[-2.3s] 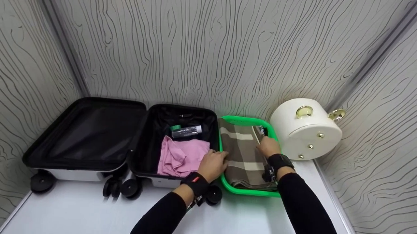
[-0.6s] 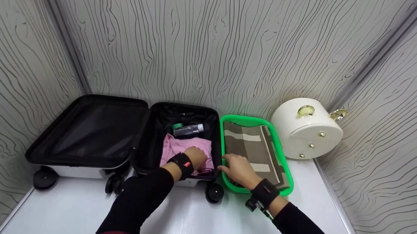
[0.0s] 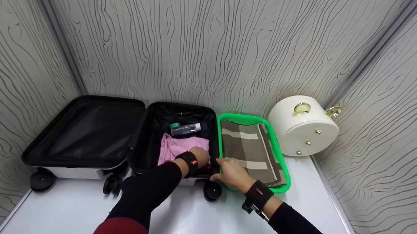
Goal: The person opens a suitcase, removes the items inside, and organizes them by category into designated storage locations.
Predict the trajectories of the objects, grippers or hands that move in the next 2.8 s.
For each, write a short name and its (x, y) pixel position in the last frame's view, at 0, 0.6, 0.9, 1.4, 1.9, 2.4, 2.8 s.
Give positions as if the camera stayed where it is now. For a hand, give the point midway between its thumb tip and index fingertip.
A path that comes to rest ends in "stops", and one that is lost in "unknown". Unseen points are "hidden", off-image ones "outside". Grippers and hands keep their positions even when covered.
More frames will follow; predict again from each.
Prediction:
pink folded cloth: (180, 150) (182, 147) (181, 147) (200, 145) (186, 148) (194, 143) (219, 134)
left hand: (209, 168) (204, 168) (209, 171) (201, 153) (189, 139) (188, 133) (204, 117)
right hand: (218, 175) (218, 177) (218, 176) (219, 174) (223, 153) (220, 142) (245, 126)

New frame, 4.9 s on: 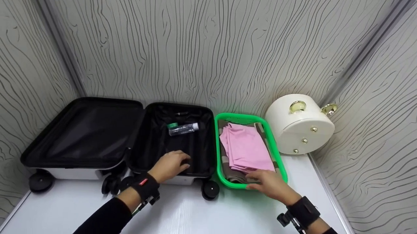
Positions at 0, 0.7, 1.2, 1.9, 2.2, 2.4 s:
green plastic basket: (250, 152) (248, 146) (247, 140) stops
left hand: (195, 167) (173, 178) stops
right hand: (251, 187) (252, 184) (250, 176) (283, 123) (298, 114) (303, 110)

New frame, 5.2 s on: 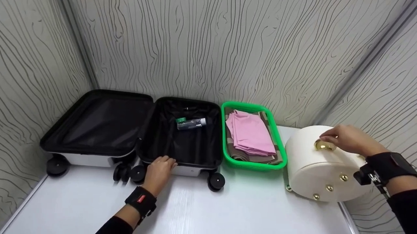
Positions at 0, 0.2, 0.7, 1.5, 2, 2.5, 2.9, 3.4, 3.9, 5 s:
cream drawer organizer with gold ears: (327, 164) (327, 173) (315, 195) (305, 198) (281, 199) (267, 195) stops
left hand: (181, 168) (181, 168) (214, 162) (298, 189) (268, 187) (251, 182) (251, 181) (241, 184) (232, 185) (201, 143)
right hand: (324, 146) (321, 149) (313, 152) (297, 152) (274, 152) (263, 146) (286, 170) (293, 182) stops

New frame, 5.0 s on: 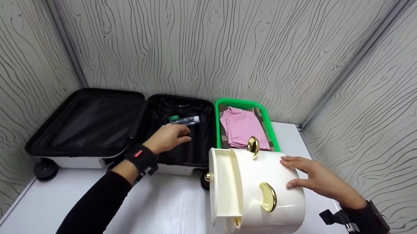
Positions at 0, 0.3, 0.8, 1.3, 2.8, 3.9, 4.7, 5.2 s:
clear bottle with white cap: (186, 121) (186, 121) (191, 118) (192, 122) (229, 163) (229, 194) (222, 181) (222, 181)
left hand: (195, 142) (195, 132) (189, 128) (190, 129) (230, 154) (233, 181) (222, 165) (216, 180)

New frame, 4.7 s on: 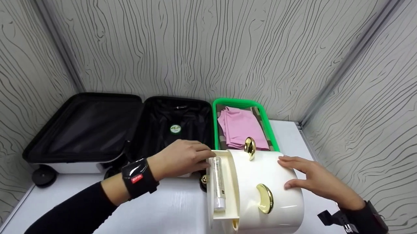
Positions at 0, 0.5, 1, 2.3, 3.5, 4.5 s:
left hand: (218, 167) (213, 183) (231, 183) (221, 204) (187, 149) (180, 135)

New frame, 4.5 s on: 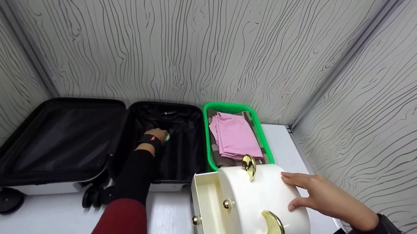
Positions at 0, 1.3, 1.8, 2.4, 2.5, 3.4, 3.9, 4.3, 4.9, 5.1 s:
small round green jar: (167, 136) (206, 158) (216, 200) (215, 213) (214, 213) (212, 216) (212, 216) (212, 216) hidden hidden
left hand: (169, 144) (216, 162) (223, 205) (218, 215) (217, 215) (215, 209) (201, 226) (208, 228) (228, 223) (224, 225)

